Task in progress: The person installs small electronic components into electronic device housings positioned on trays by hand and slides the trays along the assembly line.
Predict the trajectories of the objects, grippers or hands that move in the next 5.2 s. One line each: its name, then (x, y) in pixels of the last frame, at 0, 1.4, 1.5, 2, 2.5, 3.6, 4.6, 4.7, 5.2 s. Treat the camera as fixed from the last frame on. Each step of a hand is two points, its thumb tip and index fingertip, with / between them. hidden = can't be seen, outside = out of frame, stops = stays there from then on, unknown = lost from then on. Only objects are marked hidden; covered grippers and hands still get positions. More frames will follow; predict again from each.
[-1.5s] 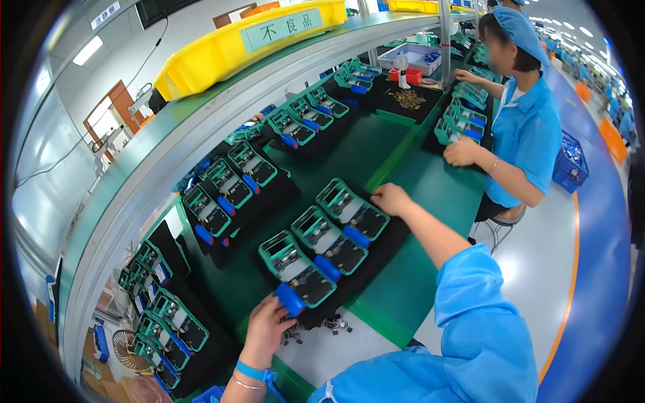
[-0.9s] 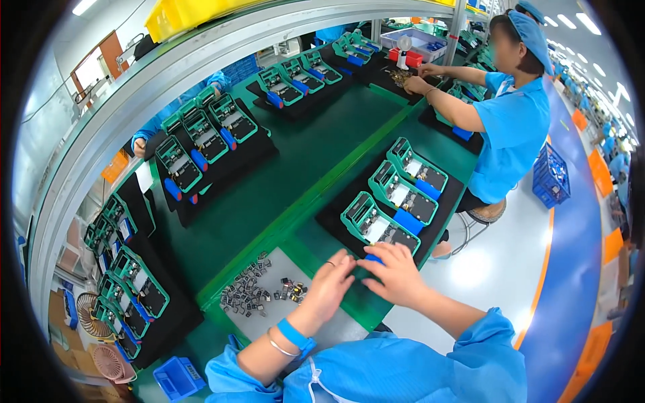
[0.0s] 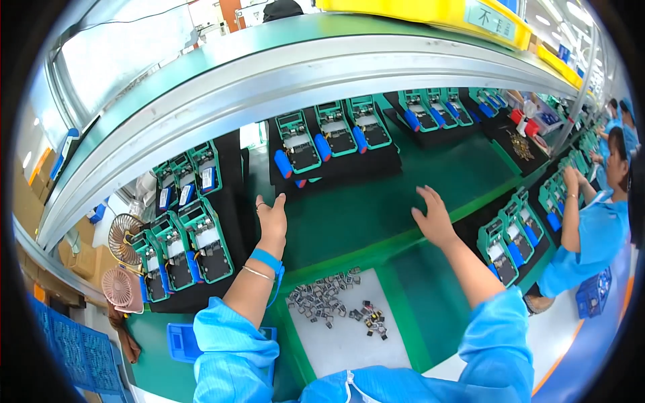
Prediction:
small black memory card: hidden hidden hidden (373, 306) (381, 305) (369, 267) (313, 204) (311, 205) hidden
left hand: (283, 194)/(261, 196) (371, 337)/(366, 299) (384, 342)/(381, 303) (363, 364)/(373, 329) (336, 262)/(329, 226) (330, 258)/(322, 233) stops
right hand: (416, 211)/(421, 189) (387, 323)/(390, 320) (389, 323)/(389, 319) (386, 313)/(382, 307) (384, 313)/(384, 306) (374, 268)/(373, 264) (326, 211)/(323, 210) (325, 212)/(321, 210) (321, 215)/(323, 210)

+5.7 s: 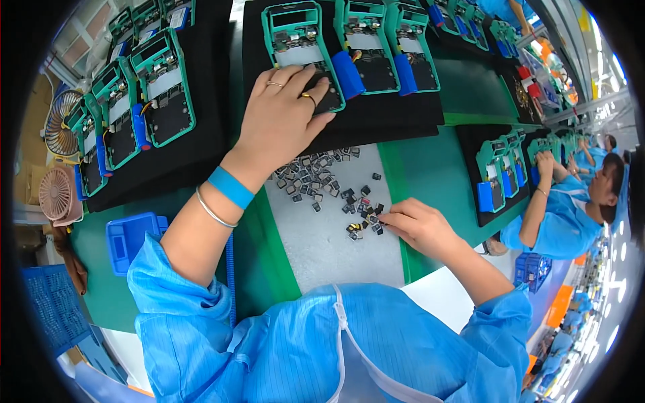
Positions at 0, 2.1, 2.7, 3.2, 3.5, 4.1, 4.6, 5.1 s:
small black memory card: (380, 217) (373, 43) (370, 34) hidden hidden hidden hidden hidden
small black memory card: (376, 176) (376, 176) (376, 176) (376, 176) (376, 176) (369, 163) stops
left hand: (325, 114)/(322, 84) (366, 104)/(372, 74) (366, 104)/(372, 75) (365, 96)/(370, 68) (367, 97)/(372, 70) (365, 98)/(370, 70) (362, 99)/(367, 71) (391, 98)/(396, 70)
right hand: (390, 227)/(388, 221) (381, 55)/(381, 51) (381, 45)/(376, 36) (372, 195)/(374, 189) (359, 216)/(358, 209) (374, 171)/(380, 171) (367, 165)/(374, 163) (376, 174)/(377, 170)

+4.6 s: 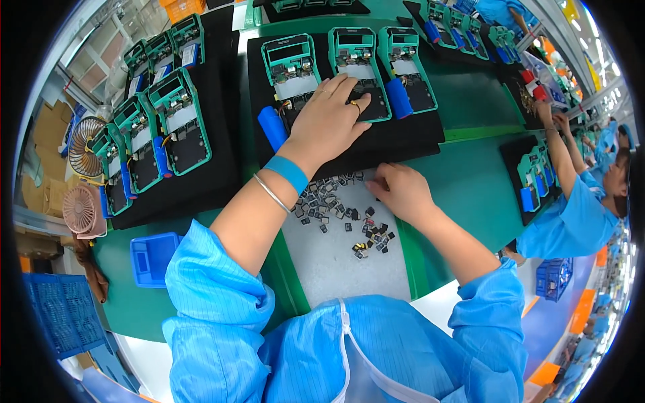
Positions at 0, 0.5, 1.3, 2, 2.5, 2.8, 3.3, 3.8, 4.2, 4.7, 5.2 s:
black tray with three green housings: (348, 93) (348, 93) (348, 93) (348, 93) (350, 94) (343, 96) (399, 117) (478, 209) (485, 203) stops
small black memory card: (370, 181) (372, 183) (411, 73) (408, 63) hidden hidden hidden hidden hidden hidden hidden
left hand: (363, 124)/(366, 97) (390, 122)/(393, 93) (404, 125)/(406, 99) (404, 124)/(406, 99) (353, 125)/(352, 78) (259, 126)/(248, 116) (315, 148)/(310, 132) (440, 252)/(418, 216) (450, 247)/(422, 225) (373, 143)/(371, 114) (337, 148)/(351, 135)
right hand: (374, 186)/(380, 184) (383, 195)/(383, 190) (418, 85)/(420, 82) (418, 76)/(416, 70) (430, 84)/(433, 85) (422, 89)/(425, 93) (470, 118)/(469, 122) (515, 199)/(512, 204) (516, 181)/(521, 176) (421, 108)/(424, 101) (423, 127)/(422, 114)

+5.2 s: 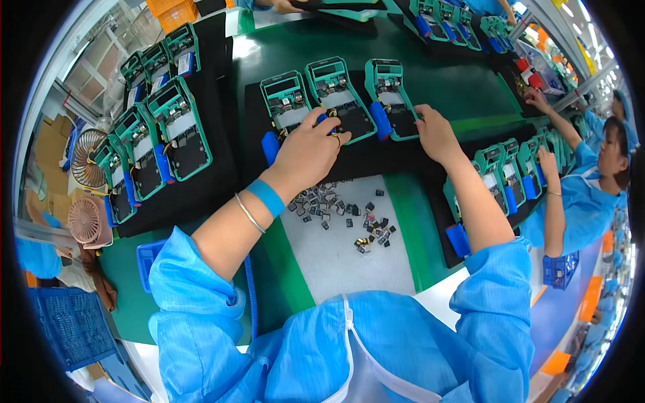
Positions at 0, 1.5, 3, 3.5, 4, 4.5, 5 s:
small black memory card: hidden (364, 251) (304, 116) hidden hidden hidden hidden
small black memory card: hidden hidden hidden (361, 252) (367, 255) (361, 223) (350, 106)
left hand: (334, 149)/(347, 135) (320, 165)/(307, 139) (319, 165)/(310, 140) (317, 165)/(308, 141) (334, 158)/(334, 124) (357, 154)/(358, 128) (359, 160)/(361, 135)
right hand: (418, 122)/(416, 110) (378, 250)/(379, 246) (314, 121)/(314, 116) (370, 256)/(368, 252) (384, 263)/(374, 258) (378, 227)/(370, 220) (356, 111)/(356, 109)

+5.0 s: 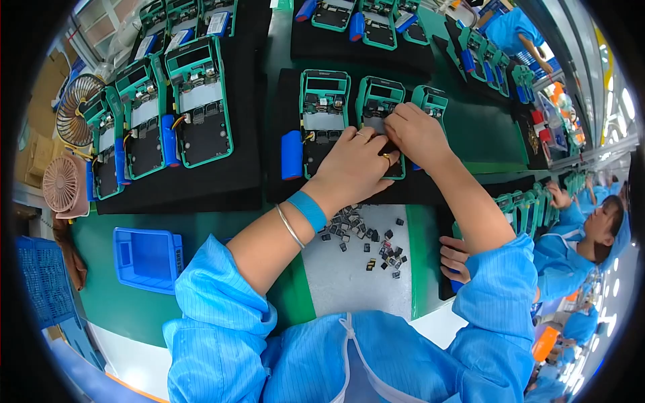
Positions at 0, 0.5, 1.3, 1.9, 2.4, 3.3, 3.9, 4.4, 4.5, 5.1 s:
black tray with three green housings: (368, 136) (368, 136) (368, 136) (368, 136) (368, 136) (368, 136) (368, 136) (371, 140) (364, 138) (471, 216)
small black memory card: hidden hidden (394, 271) (390, 276) (370, 283) (425, 133) (422, 116) hidden hidden hidden
left hand: (384, 181)/(392, 156) (385, 181)/(391, 157) (383, 174)/(391, 149) (380, 171)/(388, 145) (431, 177)/(438, 152) (419, 186)/(429, 165) (417, 186)/(426, 162) (306, 115)/(278, 98) (301, 105)/(287, 98) (447, 203)/(439, 193)
right hand: (391, 129)/(392, 127) (396, 123)/(392, 116) (393, 278)/(401, 273) (397, 292)/(393, 283) (381, 297)/(384, 292) (431, 144)/(430, 139) (429, 132)/(428, 125) (435, 176)/(438, 167) (429, 172)/(434, 161) (505, 224)/(503, 217)

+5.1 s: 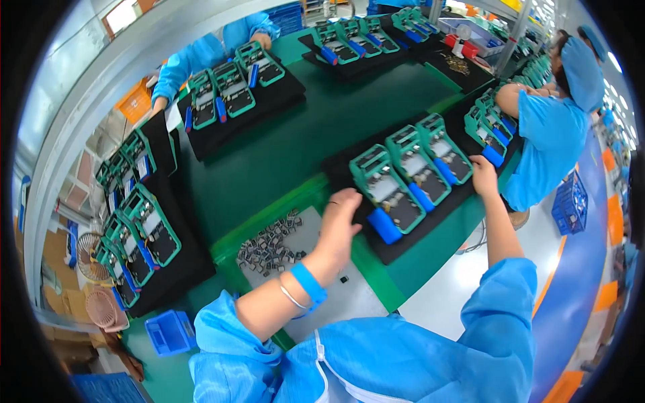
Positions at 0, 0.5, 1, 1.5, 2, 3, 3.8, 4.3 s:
stacked black trays with green housings: (237, 96) (237, 96) (237, 96) (238, 99) (242, 116) (272, 163) stops
small black memory card: hidden hidden hidden hidden hidden (343, 269) (296, 204) (236, 168)
right hand: (473, 162)/(469, 156) (482, 176)/(476, 165) (374, 106)/(369, 95) (299, 99)/(312, 85) (318, 108)/(325, 106) (350, 268)/(349, 264) (304, 212)/(302, 207) (248, 170)/(244, 168)

